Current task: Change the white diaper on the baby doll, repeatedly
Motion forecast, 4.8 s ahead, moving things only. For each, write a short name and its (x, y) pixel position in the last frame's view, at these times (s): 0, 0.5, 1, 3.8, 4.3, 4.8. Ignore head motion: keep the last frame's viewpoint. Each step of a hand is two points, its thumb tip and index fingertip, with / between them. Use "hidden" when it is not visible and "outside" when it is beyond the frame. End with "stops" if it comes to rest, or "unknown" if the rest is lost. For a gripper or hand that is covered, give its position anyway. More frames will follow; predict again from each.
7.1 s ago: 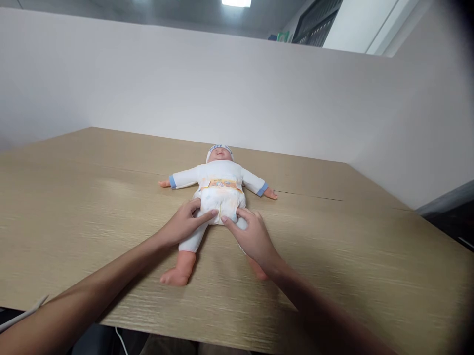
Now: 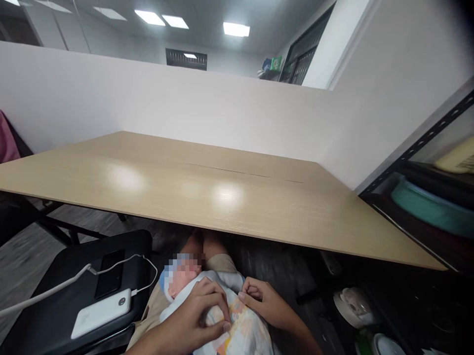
baby doll in white outfit: (211, 311) (214, 304) (210, 305) (194, 304) (193, 313) (212, 298)
white diaper with orange print: (238, 332) (241, 329) (239, 331) (217, 250) (217, 250) hidden
left hand: (232, 330)/(231, 323) (229, 332)/(229, 321) (211, 345)/(209, 342) outside unknown
right hand: (238, 293)/(244, 299) (246, 277)/(250, 282) (226, 304)/(221, 295) (227, 287)/(220, 268) (220, 279)/(213, 272) (262, 255)/(250, 245)

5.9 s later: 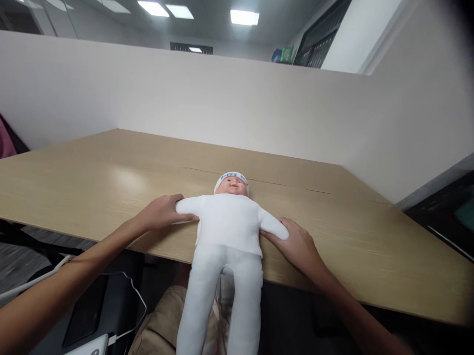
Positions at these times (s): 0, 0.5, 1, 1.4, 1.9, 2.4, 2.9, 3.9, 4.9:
baby doll in white outfit: (228, 237) (229, 207) (226, 185) (226, 173) (224, 178) (224, 178) (223, 179) (222, 176) (222, 176)
left hand: (198, 216)/(182, 212) (204, 191)/(191, 189) (205, 174)/(193, 171) (207, 166)/(195, 163) (203, 168)/(195, 167) (208, 173)/(210, 158) (204, 173)/(205, 161) unknown
right hand: (264, 228)/(272, 231) (257, 203)/(264, 206) (249, 182)/(256, 186) (244, 173)/(253, 176) (246, 178)/(253, 180) unknown

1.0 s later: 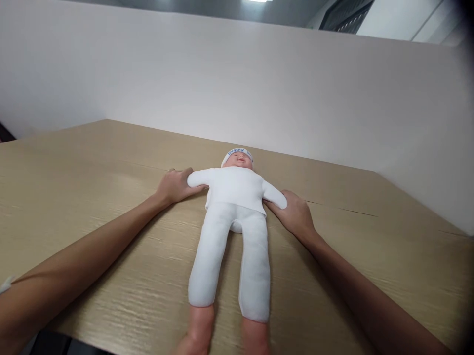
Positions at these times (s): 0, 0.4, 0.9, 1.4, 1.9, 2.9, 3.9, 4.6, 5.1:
baby doll in white outfit: (235, 200) (235, 183) (232, 191) stops
left hand: (207, 186)/(192, 180) (209, 173)/(195, 167) (205, 177)/(193, 174) (211, 184)/(214, 163) (205, 183)/(207, 166) unknown
right hand: (266, 198)/(275, 203) (259, 184)/(270, 188) (262, 191)/(271, 195) unknown

